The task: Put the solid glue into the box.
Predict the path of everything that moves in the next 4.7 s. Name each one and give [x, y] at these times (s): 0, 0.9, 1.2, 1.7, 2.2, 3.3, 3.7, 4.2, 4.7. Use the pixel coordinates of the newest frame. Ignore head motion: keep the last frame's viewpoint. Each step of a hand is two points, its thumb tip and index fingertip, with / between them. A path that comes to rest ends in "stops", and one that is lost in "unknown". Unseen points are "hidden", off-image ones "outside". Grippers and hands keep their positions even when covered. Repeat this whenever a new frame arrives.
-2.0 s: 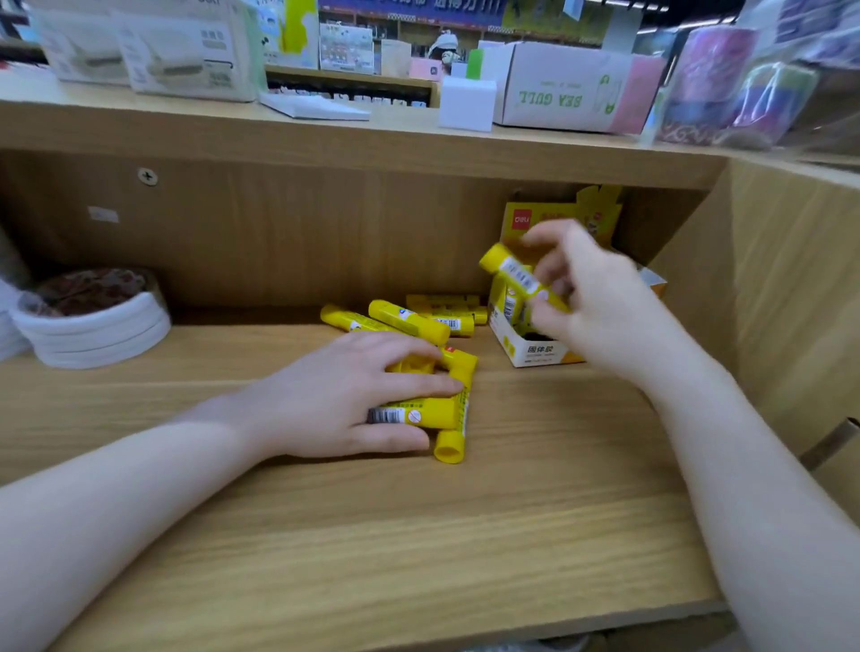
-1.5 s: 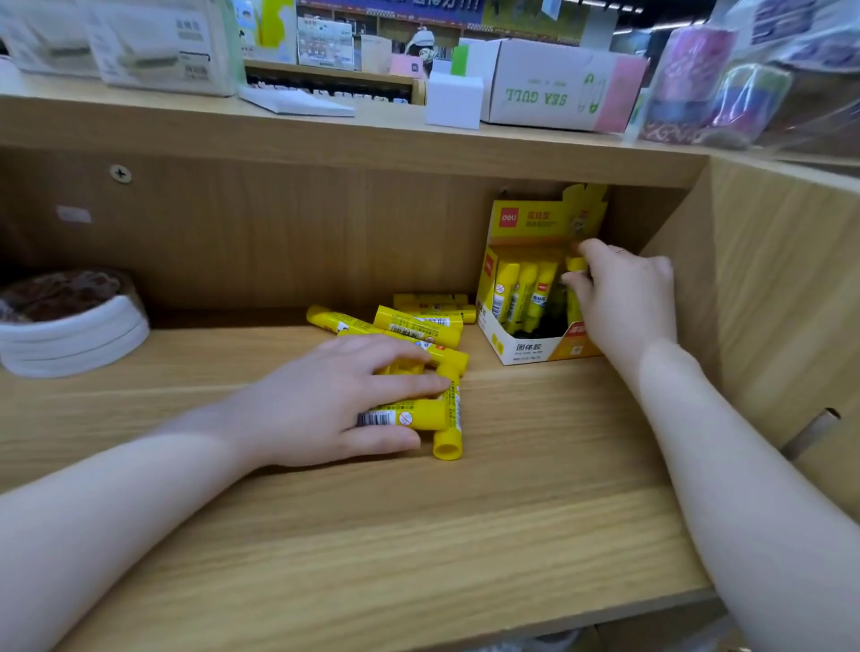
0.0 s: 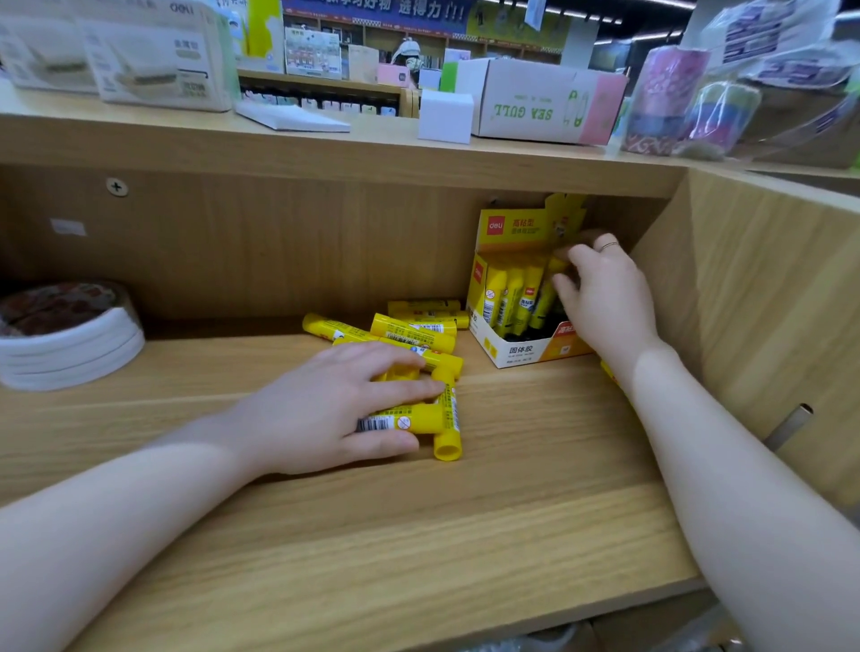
yellow glue stick: [607, 370] [643, 423] [589, 348] [564, 294] stops
yellow glue stick: hidden hidden hidden hidden hidden [313, 415] [450, 282] [626, 219] [585, 279]
yellow glue stick: [399, 421] [399, 421] [399, 421] [399, 421] [399, 421] [146, 481] [337, 487] [413, 447] [413, 447]
left hand: [418, 429]/[437, 382] [422, 440]/[442, 388] [416, 446]/[452, 384] [421, 443]/[444, 387] [415, 440]/[436, 376] [206, 466]/[188, 431] [370, 494]/[353, 428] [454, 466]/[475, 386] [430, 462]/[464, 391]
right hand: [558, 269]/[564, 252] [609, 364]/[606, 331] [564, 311]/[566, 298] [569, 260]/[580, 251] [581, 265]/[575, 262] [279, 436]/[281, 400] [452, 259]/[455, 269] [628, 220]/[630, 201] [613, 258]/[612, 232]

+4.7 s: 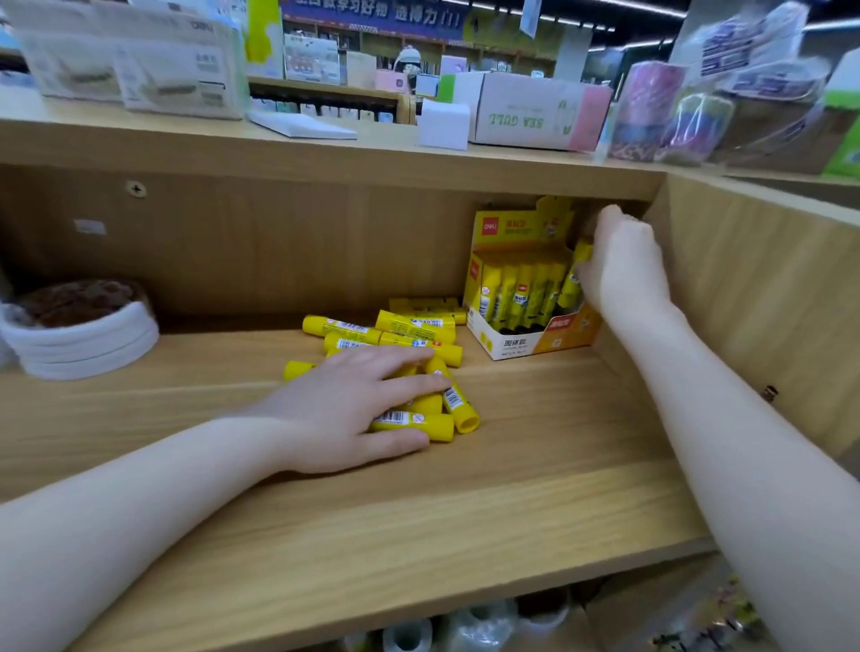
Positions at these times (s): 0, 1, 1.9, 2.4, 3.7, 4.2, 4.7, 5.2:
yellow glue stick: [451, 395] [451, 395] [499, 293] stops
yellow glue stick: [414, 327] [414, 327] [414, 327] [414, 327] [558, 287] [517, 297] stops
yellow glue stick: [425, 348] [425, 348] [425, 348] [425, 348] [425, 348] [425, 348] [425, 348] [486, 328]
left hand: [431, 438]/[462, 378] [429, 436]/[446, 361] [419, 421]/[415, 338] [402, 427]/[408, 340] [412, 429]/[409, 332] stops
right hand: [601, 255]/[600, 232] [503, 278]/[486, 275] [491, 276]/[508, 260] [498, 268]/[504, 276] [563, 275]/[544, 265] [517, 272]/[512, 251] [526, 277]/[524, 242] [508, 308]/[500, 296]

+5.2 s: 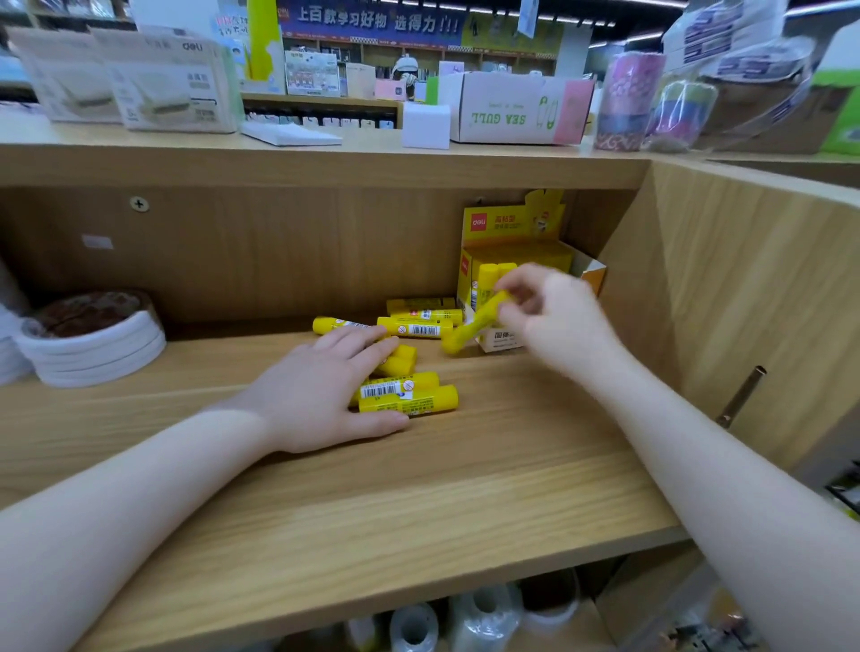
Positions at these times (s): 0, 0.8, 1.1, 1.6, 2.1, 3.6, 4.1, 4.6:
yellow glue stick: [477, 323] [523, 292] stops
yellow glue stick: [410, 402] [410, 402] [410, 402] [411, 398] [556, 242] [534, 285] stops
yellow glue stick: [396, 387] [396, 387] [396, 387] [396, 387] [396, 387] [404, 384] [591, 245] [555, 278]
left hand: [404, 423]/[406, 333] [415, 417]/[413, 330] [416, 419]/[412, 332] [417, 417]/[411, 336] [405, 394]/[417, 331] [411, 399]/[417, 337] [431, 394]/[435, 329] [438, 373]/[453, 329]
right hand: [499, 302]/[491, 291] [535, 265]/[522, 265] [549, 275]/[530, 241] [438, 406]/[433, 382] [577, 240]/[594, 218] [429, 393]/[420, 373] [606, 242]/[605, 207] [559, 256]/[561, 246]

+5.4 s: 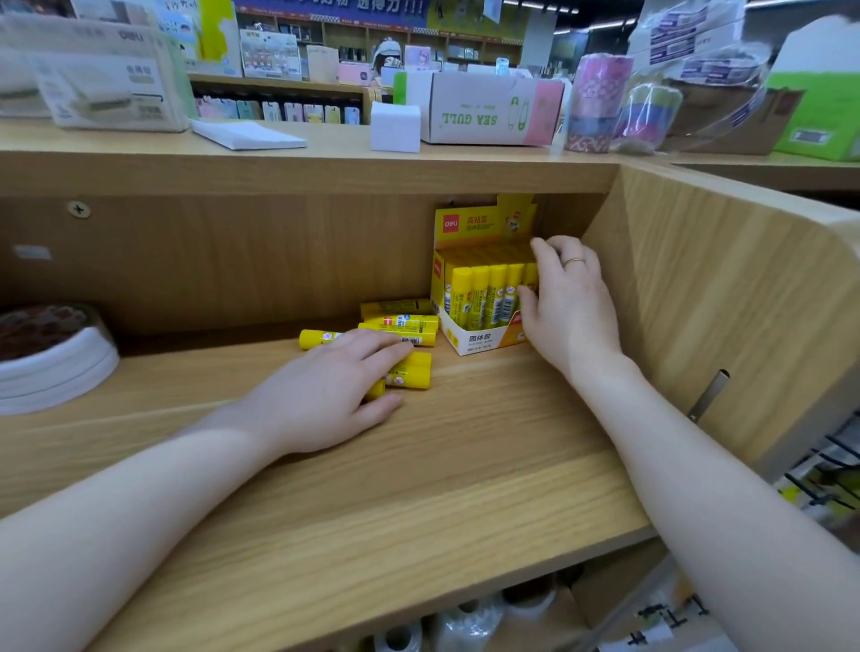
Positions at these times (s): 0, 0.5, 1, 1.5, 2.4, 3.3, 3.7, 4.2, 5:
yellow glue stick: [406, 378] [382, 380] [471, 370] [478, 349] [569, 224] [544, 260] [546, 273] [545, 281] [544, 284]
left hand: [406, 397]/[418, 338] [391, 406]/[370, 355] [401, 396]/[385, 340] [400, 395]/[386, 340] [402, 391]/[385, 346] [407, 378]/[383, 351] [408, 376]/[386, 350] [398, 390]/[383, 354] [395, 390]/[382, 354]
right hand: [527, 281]/[534, 248] [404, 380]/[400, 355] [451, 376]/[442, 341] [478, 331]/[474, 308] [572, 224]/[588, 175] [537, 251]/[547, 233] [542, 267]/[549, 248] [572, 253]/[560, 256] [568, 258]/[552, 255]

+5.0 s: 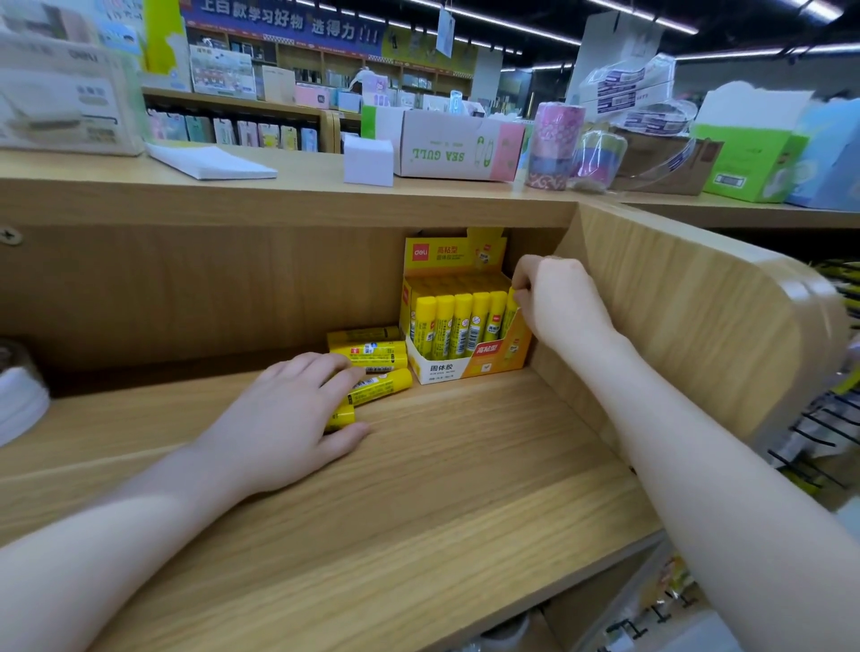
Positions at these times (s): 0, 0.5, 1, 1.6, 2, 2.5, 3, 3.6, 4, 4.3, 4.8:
yellow glue stick: [378, 386] [378, 386] [378, 386] [378, 386] [378, 386] [382, 401] [449, 328] [428, 329] stops
yellow glue stick: hidden hidden hidden hidden hidden [307, 397] [374, 406] [374, 406] [374, 406] [380, 403] [455, 328]
yellow glue stick: [340, 417] [340, 417] [340, 417] [340, 417] [340, 417] [313, 423] [341, 416] [321, 421] [320, 424] [313, 426] [340, 424]
left hand: [367, 423]/[351, 384] [369, 422]/[352, 381] [365, 423]/[350, 384] [367, 419]/[352, 383] [364, 427]/[345, 392] [346, 430]/[324, 367] [365, 417]/[361, 371] [343, 429]/[349, 382] [323, 421]/[351, 376] [319, 428]/[320, 398] [342, 422]/[359, 391]
right hand: [532, 285]/[517, 283] [533, 296]/[516, 283] [507, 289]/[508, 275] [533, 290]/[515, 291] [508, 296]/[499, 276] [405, 380]/[371, 364] [437, 325]/[446, 290] [429, 319]/[425, 316] [379, 364]/[363, 343] [390, 404]/[356, 369] [447, 325]/[448, 290]

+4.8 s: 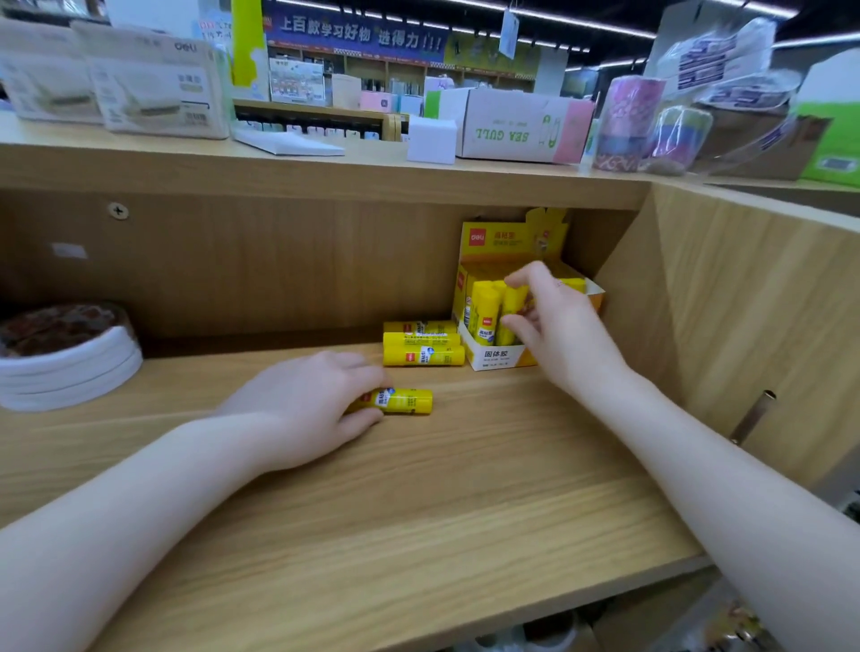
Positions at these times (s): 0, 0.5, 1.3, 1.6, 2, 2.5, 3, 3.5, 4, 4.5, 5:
yellow glue stick: [391, 401] [392, 402] [468, 399] [570, 291] [526, 308] stops
yellow glue stick: [423, 356] [423, 356] [423, 356] [423, 356] [423, 356] [423, 356] [498, 320] [544, 304] [550, 305] stops
yellow glue stick: [421, 340] [421, 340] [421, 340] [421, 340] [421, 340] [412, 357] [414, 363] [416, 361] [418, 365] [422, 366] [417, 375]
left hand: [394, 397]/[411, 371] [382, 400]/[411, 371] [397, 408]/[387, 399] [416, 411]/[436, 366] [412, 401]/[422, 356] [400, 398]/[413, 340] [386, 411]/[411, 367] [396, 410]/[419, 370] [402, 412]/[419, 378] [397, 414]/[419, 379] [394, 406]/[392, 393]
right hand: [502, 311]/[504, 275] [513, 308]/[500, 285] [499, 390]/[428, 357] [559, 287]/[569, 237] [521, 299]/[527, 274] [507, 316]/[504, 307] [493, 316]/[486, 280] [542, 292]/[546, 284] [548, 290]/[548, 277] [551, 310]/[557, 287] [440, 366]/[423, 348]

